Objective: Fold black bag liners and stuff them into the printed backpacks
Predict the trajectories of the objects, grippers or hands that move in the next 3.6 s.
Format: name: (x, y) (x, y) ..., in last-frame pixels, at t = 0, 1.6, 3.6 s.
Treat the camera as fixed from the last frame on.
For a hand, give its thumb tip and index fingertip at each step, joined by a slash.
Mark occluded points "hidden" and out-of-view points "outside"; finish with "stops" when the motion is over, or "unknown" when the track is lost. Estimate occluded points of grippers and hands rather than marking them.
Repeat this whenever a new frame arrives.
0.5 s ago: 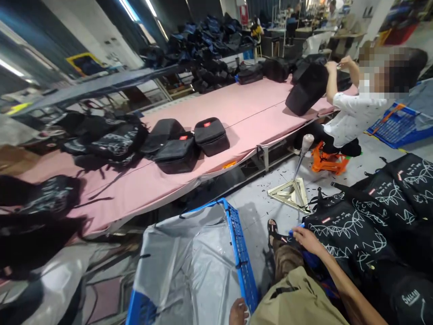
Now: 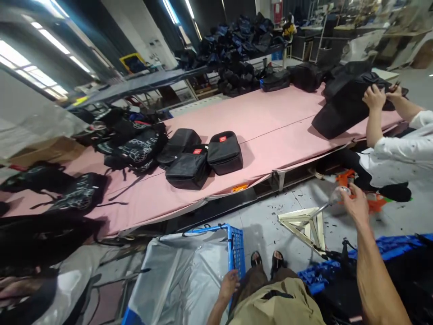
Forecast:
black inside-out bag with red label: (225, 152) (234, 149) (265, 158)
left hand: (243, 273)/(239, 272) (232, 157)/(230, 158) (256, 177)/(263, 178)
right hand: (339, 189)/(347, 186) (266, 153)/(270, 156) (273, 149)/(275, 141)

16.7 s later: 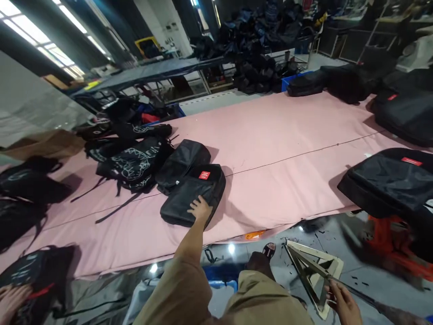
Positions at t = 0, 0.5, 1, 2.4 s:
black inside-out bag with red label: (194, 196) (237, 211) (292, 209) (316, 298)
left hand: (210, 205)/(200, 195) (238, 226)/(237, 217) (283, 238)/(266, 210) (336, 238)/(327, 237)
right hand: (330, 280)/(327, 283) (305, 231)/(300, 234) (314, 225)/(307, 215) (338, 285)/(348, 262)

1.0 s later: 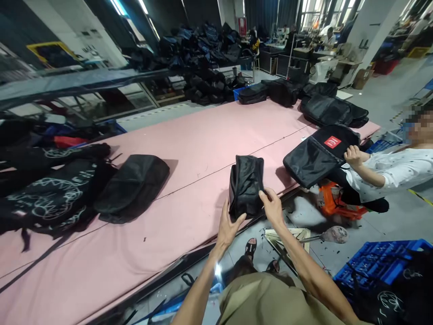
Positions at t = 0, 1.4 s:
black inside-out bag with red label: (246, 187) (261, 232)
left hand: (244, 212)/(228, 196) (266, 188)/(266, 194)
right hand: (261, 191)/(258, 189) (275, 220)/(278, 203)

